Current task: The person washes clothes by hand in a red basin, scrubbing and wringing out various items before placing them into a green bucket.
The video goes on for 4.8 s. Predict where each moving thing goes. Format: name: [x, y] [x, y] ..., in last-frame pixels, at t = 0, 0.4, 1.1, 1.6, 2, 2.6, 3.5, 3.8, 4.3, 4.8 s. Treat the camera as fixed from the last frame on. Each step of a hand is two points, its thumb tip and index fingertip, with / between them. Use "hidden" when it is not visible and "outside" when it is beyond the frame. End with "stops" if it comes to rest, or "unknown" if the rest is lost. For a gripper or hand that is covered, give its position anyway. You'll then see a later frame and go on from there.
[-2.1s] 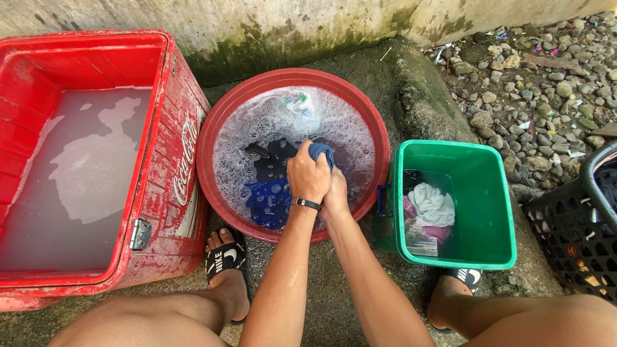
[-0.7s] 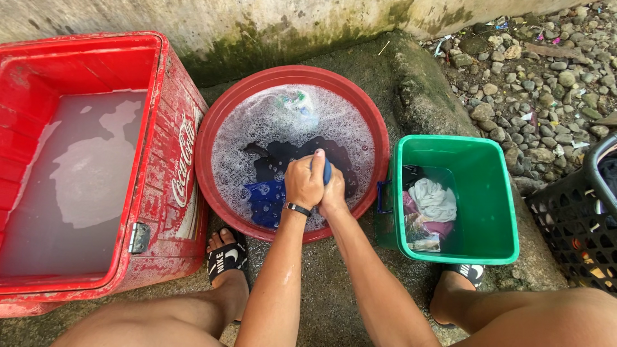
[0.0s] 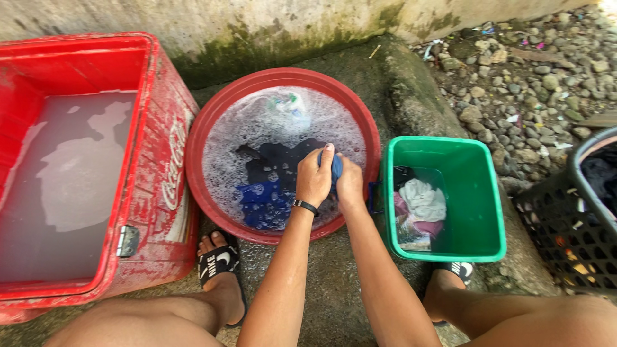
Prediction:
slate blue cloth: [335, 168] [409, 170] [437, 202] [419, 206] stops
royal blue cloth: [264, 204] [264, 204] [264, 204] [264, 204] [264, 204] [264, 204] [271, 208] [296, 197] [315, 170] [331, 144]
black garment: [273, 162] [273, 162] [273, 162] [273, 162] [273, 162] [273, 162] [273, 162] [273, 162] [270, 172] [278, 184]
left hand: [330, 146]/[331, 156] [405, 150]/[403, 149] [436, 187]/[433, 170] [441, 175]/[441, 163] [388, 156]/[386, 142] [276, 172]/[266, 161] [290, 201]/[281, 194] [288, 172]/[284, 172] [257, 171]/[249, 168] [295, 214]/[290, 204]
right hand: [344, 154]/[332, 165] [428, 150]/[413, 156] [448, 184]/[449, 184] [440, 176]/[435, 174] [423, 152]/[417, 149] [305, 170]/[305, 161] [298, 218]/[297, 206] [319, 178]/[320, 179] [337, 160]/[348, 149] [316, 216]/[315, 207]

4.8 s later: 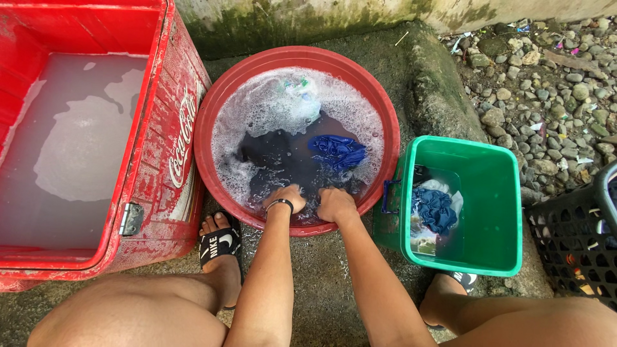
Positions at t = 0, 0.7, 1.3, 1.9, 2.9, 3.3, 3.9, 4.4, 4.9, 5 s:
black garment: [289, 172] [309, 171] [313, 139] [325, 123] [294, 171] stops
pale blue-green patterned cloth: [300, 96] [300, 96] [296, 84] [293, 102] [302, 174] [310, 191] [324, 184] [306, 191] [303, 182] [318, 174]
left hand: [301, 203]/[296, 191] [300, 132]/[289, 124] [311, 103]/[297, 82] [319, 121]/[311, 112] [294, 207]/[292, 187] [292, 184]/[284, 183] [317, 195]/[316, 183] [296, 175]/[301, 177] [306, 160]/[316, 166] [315, 161]/[324, 169]
right hand: [323, 207]/[322, 197] [321, 158]/[324, 145] [317, 148]/[325, 127] [318, 159]/[320, 155] [317, 205]/[318, 169] [323, 180]/[336, 179] [338, 190]/[340, 166] [329, 202]/[333, 190] [296, 172]/[305, 187] [309, 164]/[318, 181]

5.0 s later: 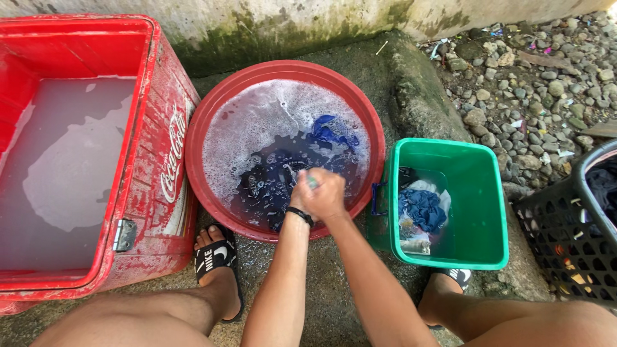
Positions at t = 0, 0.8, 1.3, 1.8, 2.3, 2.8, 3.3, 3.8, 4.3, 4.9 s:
pale blue-green patterned cloth: [311, 182] [312, 204] [302, 193] [317, 195] [310, 202] [307, 200] [318, 181] [312, 198] [307, 185] [312, 175]
left hand: [308, 169]/[317, 176] [306, 195]/[306, 198] [303, 174]/[314, 177] [313, 194]/[304, 191] [301, 180]/[309, 186] [304, 177]/[314, 180] [320, 187]/[315, 181] [310, 189]/[312, 192] [299, 162]/[308, 174] [313, 166]/[306, 166]
right hand: [300, 171]/[311, 187] [321, 207]/[329, 205] [296, 181]/[307, 193] [334, 195]/[337, 179] [329, 203]/[329, 200] [301, 193]/[302, 198] [331, 191]/[337, 181] [322, 203]/[329, 206] [299, 178]/[306, 185] [328, 181]/[331, 174]

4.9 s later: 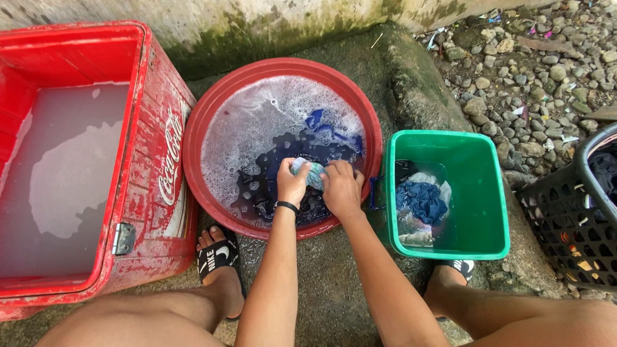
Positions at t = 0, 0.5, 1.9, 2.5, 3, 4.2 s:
pale blue-green patterned cloth: [309, 173] [309, 196] [316, 196] [317, 179] [319, 176] [321, 182]
left hand: [309, 163]/[303, 164] [307, 194]/[304, 192] [310, 209]/[308, 193] [298, 172]/[306, 177] [309, 167]/[318, 171] [308, 186]/[308, 185]
right hand: [325, 177]/[327, 171] [329, 204]/[331, 202] [326, 203]/[326, 197] [319, 165]/[316, 177] [311, 164]/[321, 178] [321, 172]/[325, 178]

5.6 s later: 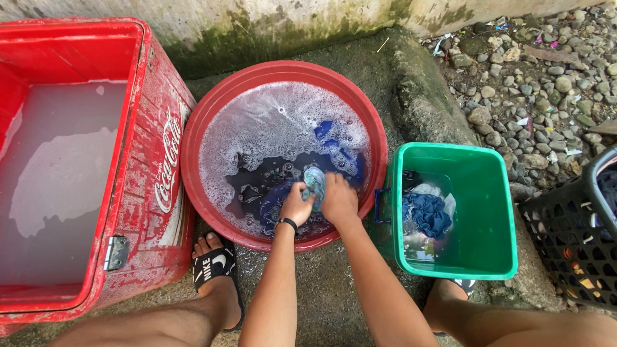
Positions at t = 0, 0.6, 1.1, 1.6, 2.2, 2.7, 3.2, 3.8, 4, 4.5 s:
pale blue-green patterned cloth: [313, 184] [309, 201] [309, 190] [322, 187] [317, 214] [308, 186] [302, 119] [312, 160] [316, 188] [315, 192]
left hand: [314, 194]/[307, 187] [297, 186]/[305, 190] [306, 172]/[308, 181] [309, 169]/[309, 172] [310, 223]/[307, 219] [291, 167]/[294, 170] [302, 107]/[313, 116] [307, 161]/[301, 160] [306, 207]/[303, 198] [305, 181]/[307, 186]
right hand: [326, 195]/[329, 181] [310, 189]/[316, 194] [303, 191]/[305, 195] [341, 176]/[345, 176] [327, 220]/[326, 213] [312, 188]/[316, 188] [293, 98]/[301, 123] [320, 160]/[326, 158] [323, 201]/[323, 191] [314, 176]/[320, 181]

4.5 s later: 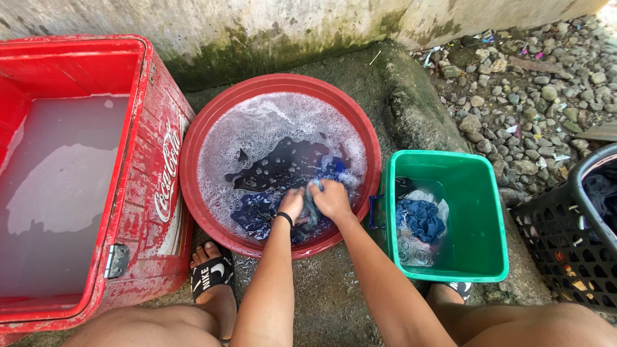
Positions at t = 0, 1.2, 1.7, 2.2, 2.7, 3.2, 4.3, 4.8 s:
pale blue-green patterned cloth: [312, 200] [313, 204] [312, 199] [339, 158] [323, 155] [312, 157] [421, 229] [416, 227]
left hand: [302, 189]/[304, 194] [305, 218]/[306, 203] [323, 211]/[306, 185] [347, 165]/[339, 142] [327, 139]/[323, 145] [321, 145]/[321, 155] [414, 223]/[413, 219] [404, 235]/[404, 227]
right hand: [311, 184]/[317, 188] [328, 214]/[330, 212] [314, 179]/[322, 175] [351, 148]/[336, 150] [332, 148]/[314, 151] [329, 154]/[322, 166] [420, 217]/[420, 214] [402, 239]/[407, 235]

